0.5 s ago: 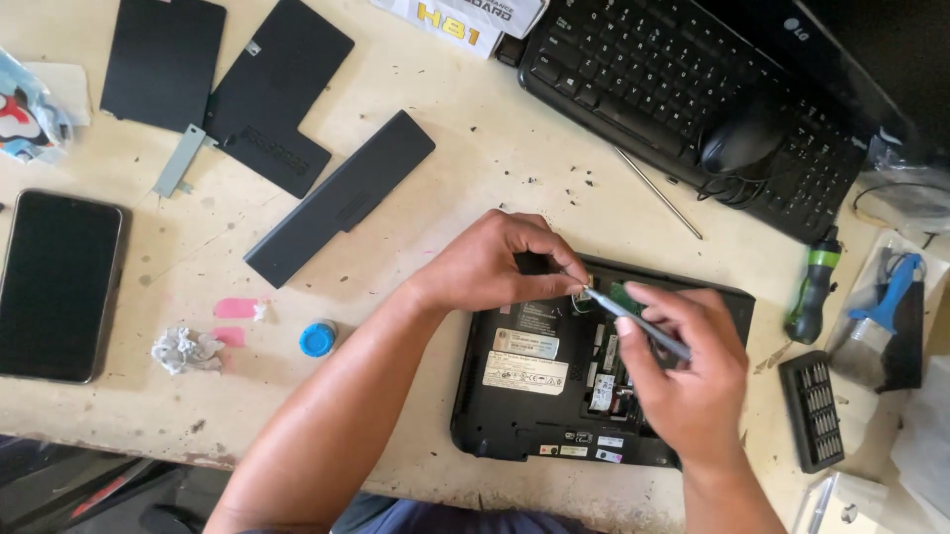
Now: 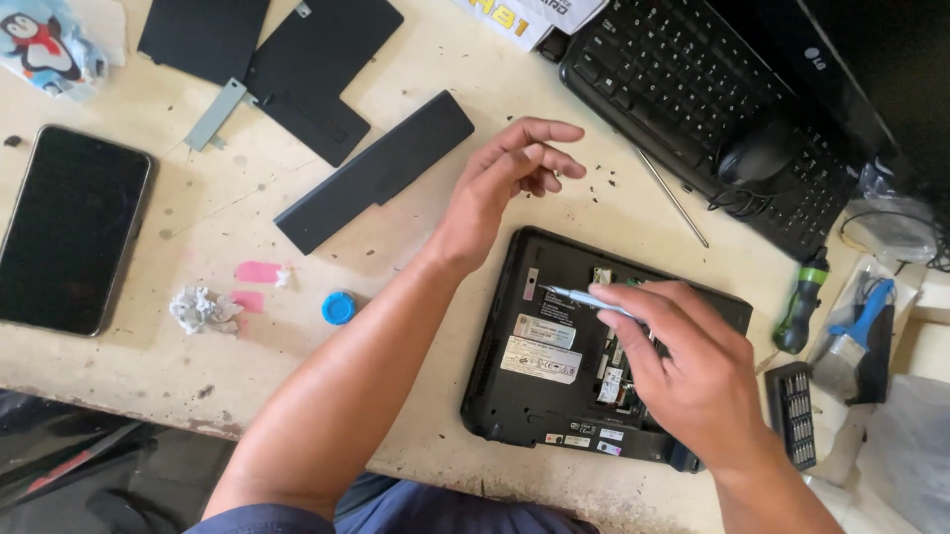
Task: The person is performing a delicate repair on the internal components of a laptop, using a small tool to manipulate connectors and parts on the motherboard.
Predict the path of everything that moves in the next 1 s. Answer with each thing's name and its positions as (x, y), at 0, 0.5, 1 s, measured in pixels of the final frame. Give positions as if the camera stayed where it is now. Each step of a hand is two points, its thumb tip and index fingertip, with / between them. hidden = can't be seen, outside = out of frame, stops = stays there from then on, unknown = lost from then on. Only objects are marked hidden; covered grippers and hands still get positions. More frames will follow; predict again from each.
silver precision screwdriver: (600, 304) (558, 295) (558, 287)
right hand: (605, 318)/(599, 288) (577, 309)/(545, 280) (608, 301)/(587, 304)

